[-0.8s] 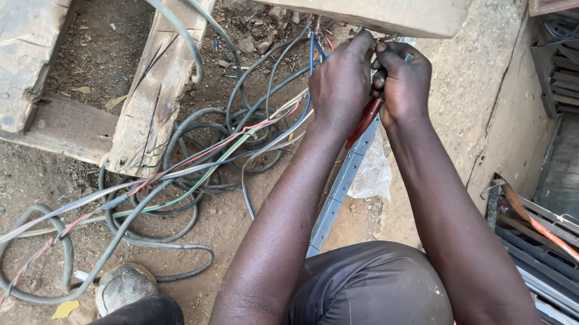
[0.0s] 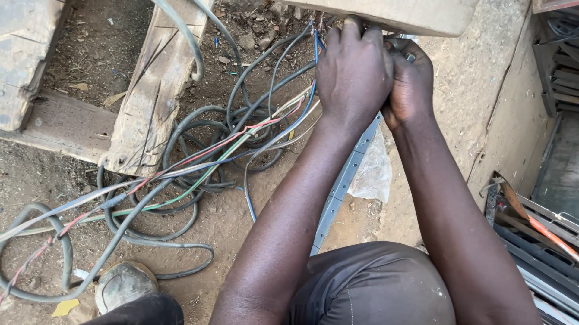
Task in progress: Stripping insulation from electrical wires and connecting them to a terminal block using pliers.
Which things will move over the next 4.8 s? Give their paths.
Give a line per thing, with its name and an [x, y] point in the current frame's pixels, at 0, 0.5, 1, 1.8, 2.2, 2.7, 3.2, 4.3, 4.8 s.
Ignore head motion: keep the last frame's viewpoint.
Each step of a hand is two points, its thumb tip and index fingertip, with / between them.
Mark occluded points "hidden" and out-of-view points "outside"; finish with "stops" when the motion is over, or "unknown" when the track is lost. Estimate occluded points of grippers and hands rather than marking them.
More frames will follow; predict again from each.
red-handled pliers: [374, 112] [373, 114] [386, 111] [382, 101] [385, 95] [389, 89] [384, 107] [388, 86] [389, 80]
thin white wire: hidden hidden [388, 74] [383, 60] [382, 59] [384, 53] [388, 37] hidden hidden
left hand: [380, 47]/[372, 44] [379, 44]/[375, 44] [382, 42]/[375, 46] [374, 44]/[382, 49] [370, 43]/[375, 56] [373, 44]/[378, 43] [382, 48]/[379, 49] [378, 47]/[371, 50] [377, 50]/[371, 50]
right hand: [379, 54]/[388, 49] [372, 62]/[380, 53] [388, 53]/[393, 57] [374, 57]/[378, 48] [373, 58]/[385, 48] [376, 50]/[377, 46] [378, 50]/[379, 46] [383, 42]/[384, 47] [383, 45]/[382, 44]

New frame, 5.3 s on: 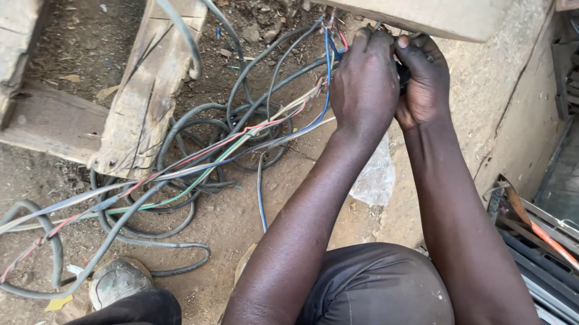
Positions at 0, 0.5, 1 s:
red-handled pliers: [403, 81] [402, 58] hidden
left hand: [392, 48]/[388, 50] [391, 52]/[385, 44] [361, 159]/[339, 151]
right hand: [397, 41]/[408, 45] [396, 40]/[401, 37] [392, 83]/[397, 99]

